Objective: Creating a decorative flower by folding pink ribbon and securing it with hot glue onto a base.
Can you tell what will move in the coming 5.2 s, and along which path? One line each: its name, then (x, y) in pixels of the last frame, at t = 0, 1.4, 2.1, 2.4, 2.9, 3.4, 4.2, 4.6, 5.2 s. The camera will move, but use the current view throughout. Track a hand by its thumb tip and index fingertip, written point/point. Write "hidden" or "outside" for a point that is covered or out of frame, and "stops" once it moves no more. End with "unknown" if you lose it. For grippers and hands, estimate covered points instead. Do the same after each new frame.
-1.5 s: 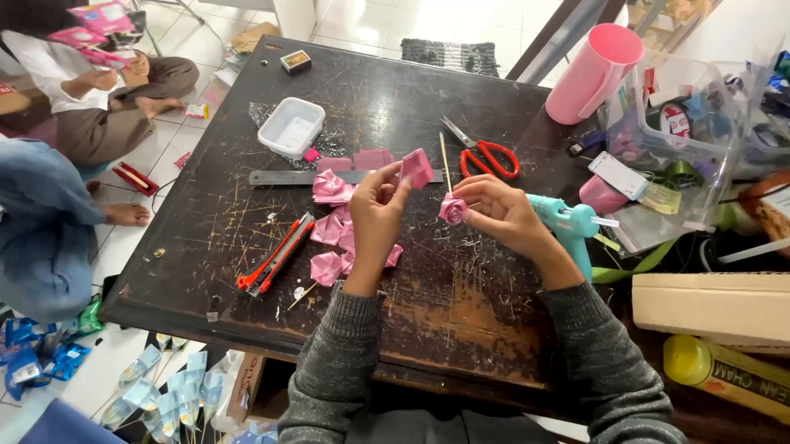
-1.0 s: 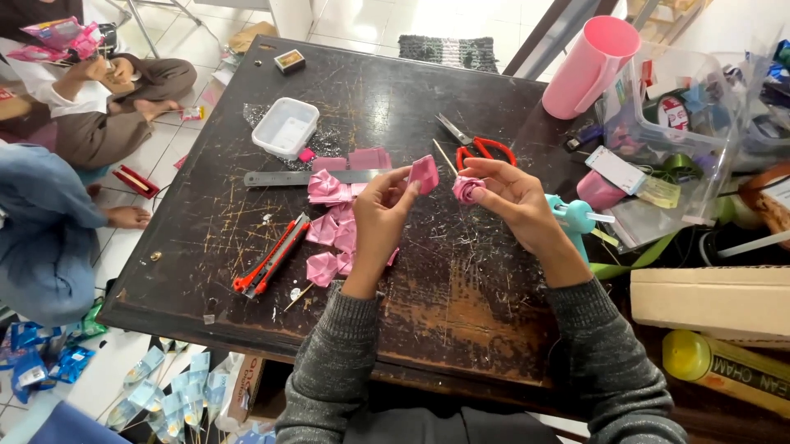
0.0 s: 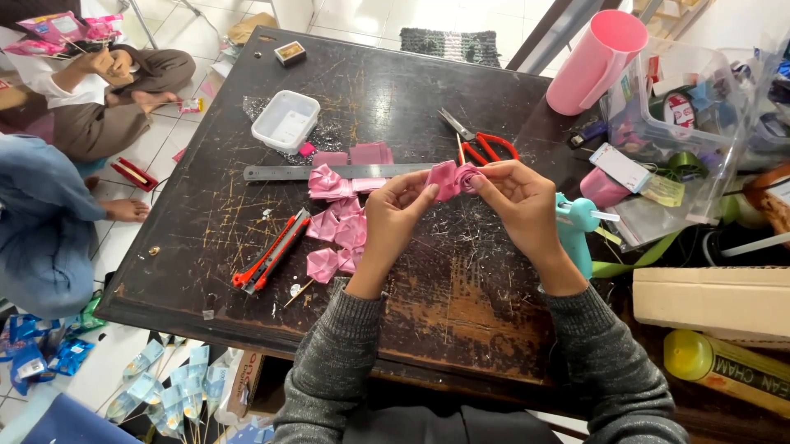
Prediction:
folded pink ribbon petal: (443, 180) (444, 182) (444, 181) (439, 179) (436, 179) (420, 179) (429, 179) (433, 178) (439, 181)
left hand: (439, 189)/(432, 172) (443, 190)/(436, 170) (442, 189)/(438, 170) (434, 187)/(432, 171) (443, 190)/(437, 170) (417, 182)/(416, 191) (422, 187)/(422, 192) (431, 188)/(430, 192) (444, 196)/(452, 167)
right hand: (472, 179)/(474, 169) (462, 185)/(470, 179) (467, 182)/(471, 180) (477, 174)/(477, 179) (450, 196)/(455, 175) (463, 191)/(466, 180) (463, 192)/(464, 177) (460, 193)/(462, 178) (457, 196)/(461, 176)

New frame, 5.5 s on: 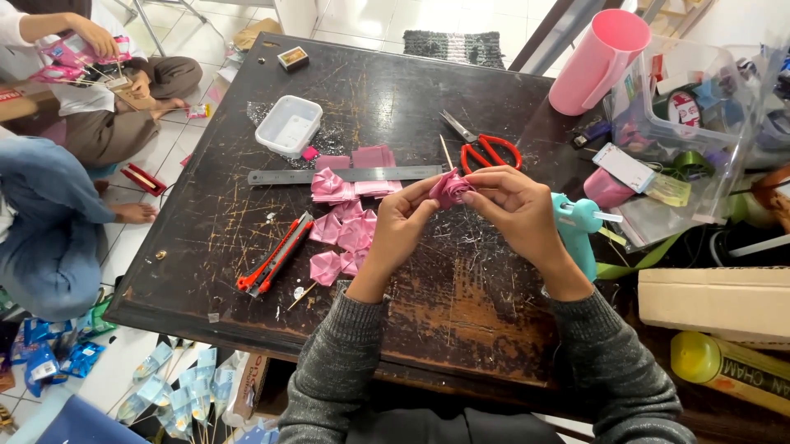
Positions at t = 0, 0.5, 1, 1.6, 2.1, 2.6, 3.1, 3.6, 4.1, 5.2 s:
pink ribbon rose on a wooden stick: (456, 189) (455, 190) (454, 194) (450, 194) (445, 193) (444, 200) (442, 204) (439, 203) (443, 207) (457, 208)
left hand: (440, 201)/(451, 171) (434, 199)/(451, 175) (433, 203)/(449, 175) (441, 208)/(446, 172) (454, 219)/(443, 172) (447, 210)/(450, 179) (452, 213)/(453, 185) (454, 215)/(447, 187) (458, 216)/(455, 192) (460, 209)/(462, 191)
right hand: (463, 197)/(466, 178) (465, 196)/(465, 180) (464, 196)/(467, 189) (465, 196)/(465, 190) (469, 197)/(458, 178) (461, 201)/(454, 186) (456, 202)/(455, 185) (460, 198)/(454, 181) (459, 201)/(449, 187) (461, 205)/(450, 181)

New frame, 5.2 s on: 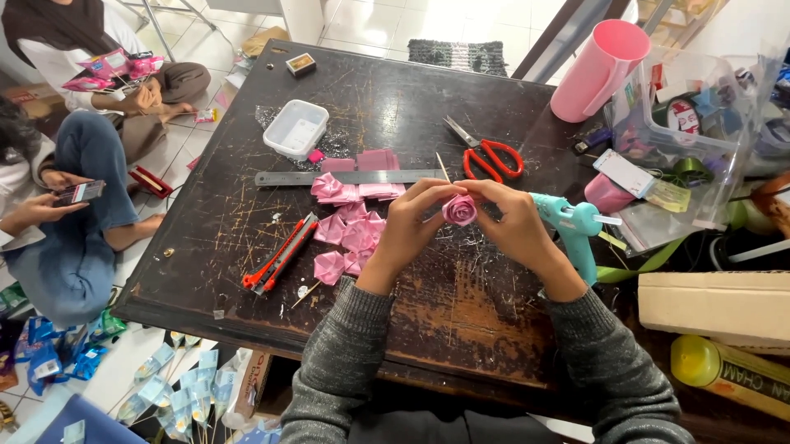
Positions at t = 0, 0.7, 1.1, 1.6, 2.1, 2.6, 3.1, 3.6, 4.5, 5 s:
pink ribbon rose on a wooden stick: (459, 208) (455, 211) (460, 207) (454, 204) (440, 220) (444, 220) (452, 222) stops
folded pink ribbon petal: (327, 187) (327, 187) (327, 187) (327, 187) (327, 187) (325, 187) (330, 187) (454, 189) (473, 184) (477, 184)
teal hot glue gun: (571, 226) (571, 226) (571, 226) (571, 226) (571, 226) (571, 226) (571, 226) (574, 227) (532, 244) (530, 244)
left hand: (462, 209)/(464, 191) (456, 208)/(460, 194) (458, 211)/(463, 184) (441, 201)/(450, 187) (432, 215)/(443, 207) (318, 188)/(314, 173) (323, 192)/(318, 178) (437, 210)/(454, 197) (468, 202)/(456, 194) (470, 204)/(459, 195)
right hand: (464, 205)/(453, 182) (460, 226)/(450, 193) (467, 215)/(457, 191) (457, 220)/(451, 189) (457, 232)/(441, 210) (466, 225)/(443, 207) (492, 241)/(483, 221) (552, 245)/(567, 247) (513, 249)/(526, 257) (511, 248)/(528, 261)

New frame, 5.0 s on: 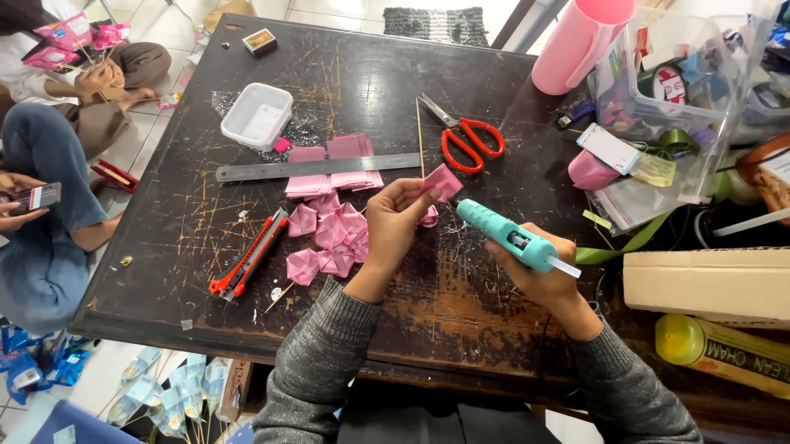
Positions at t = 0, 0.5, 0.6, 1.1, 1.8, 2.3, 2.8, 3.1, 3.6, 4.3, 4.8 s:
pink ribbon rose on a wooden stick: (427, 213) (427, 213) (427, 213) (427, 213) (427, 213) (427, 213) (417, 218) (417, 193) (424, 166) (430, 161) (425, 166)
folded pink ribbon petal: (442, 183) (448, 189) (451, 192) (461, 199) (449, 190) (383, 169) (358, 177) (358, 168) (386, 173) (385, 168) (378, 172)
teal hot glue gun: (509, 236) (518, 228) (519, 228) (521, 231) (519, 227) (554, 201) stops
left hand: (445, 192)/(433, 183) (450, 199)/(439, 189) (452, 201)/(443, 192) (460, 208)/(455, 199) (448, 198)/(441, 188) (388, 171)/(387, 159) (376, 173)/(371, 153) (375, 173)/(365, 152) (391, 174)/(382, 153) stops
right hand: (490, 239)/(508, 251) (498, 231)/(518, 247) (500, 233)/(520, 248) (501, 233)/(519, 249) (499, 231)/(522, 252) (526, 199)/(553, 204) (432, 242)/(405, 204) (417, 213)/(407, 182) (428, 181)/(422, 150) (432, 167)/(422, 143) (439, 170)/(424, 150)

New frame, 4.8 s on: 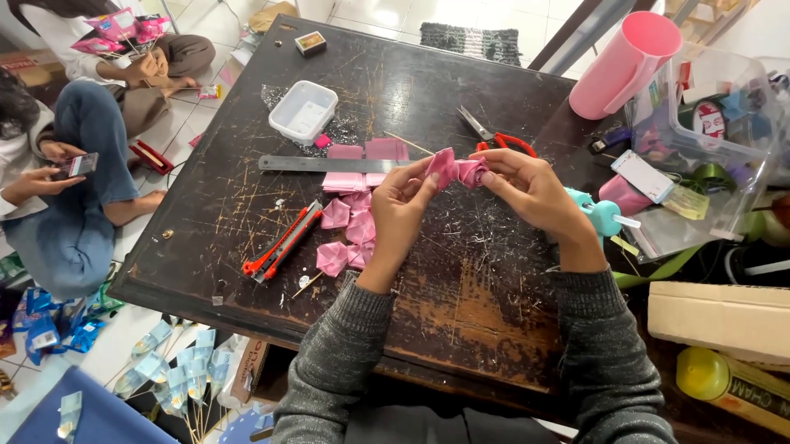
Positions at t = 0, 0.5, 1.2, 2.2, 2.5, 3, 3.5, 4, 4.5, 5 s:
pink ribbon rose on a wooden stick: (470, 171) (469, 165) (470, 164) (465, 168) (459, 169) (451, 171) (454, 171) (452, 176) (453, 175) (446, 179)
left hand: (437, 176)/(430, 155) (433, 178)/(430, 163) (433, 177)/(429, 159) (429, 174)/(430, 169) (436, 175)/(435, 167) (432, 173)/(438, 155) (431, 194)/(444, 157) (453, 186)/(447, 161) stops
right hand: (484, 176)/(470, 156) (481, 164)/(476, 152) (481, 162)/(478, 154) (477, 167)/(473, 163) (468, 168)/(466, 165) (458, 170)/(462, 162) (463, 168)/(460, 155) (465, 172)/(465, 167) (464, 170)/(467, 165) (458, 176)/(461, 170)

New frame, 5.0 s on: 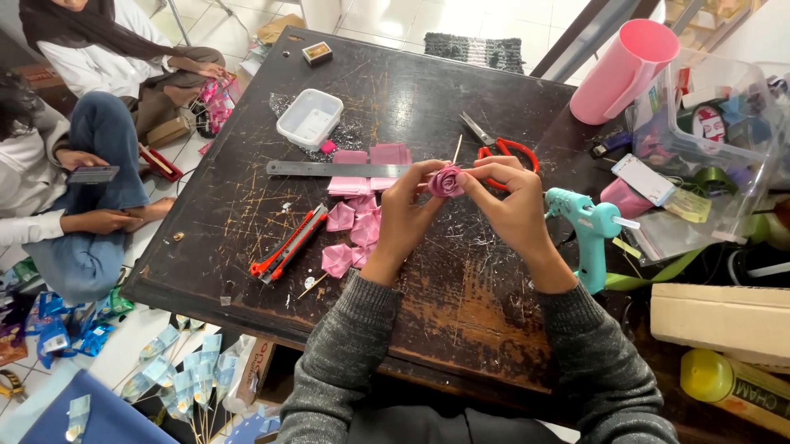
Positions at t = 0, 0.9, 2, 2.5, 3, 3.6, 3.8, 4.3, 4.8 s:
pink ribbon rose on a wooden stick: (447, 181) (440, 189) (445, 200) (450, 207) (457, 177) (459, 187) (461, 185) (465, 187) (445, 235)
left hand: (452, 189)/(446, 165) (457, 190)/(459, 172) (453, 196)/(458, 177) (455, 201)/(460, 191) (449, 187)/(456, 161) (449, 190)/(457, 176) (448, 189)/(456, 168) (430, 191)/(447, 181) (387, 216)/(385, 215)
right hand: (458, 178)/(462, 172) (471, 164)/(466, 162) (462, 204)/(449, 169) (462, 205)/(451, 189) (469, 178)/(462, 162) (468, 183)/(464, 181) (467, 183)/(457, 164) (467, 205)/(459, 170) (451, 250)/(442, 220)

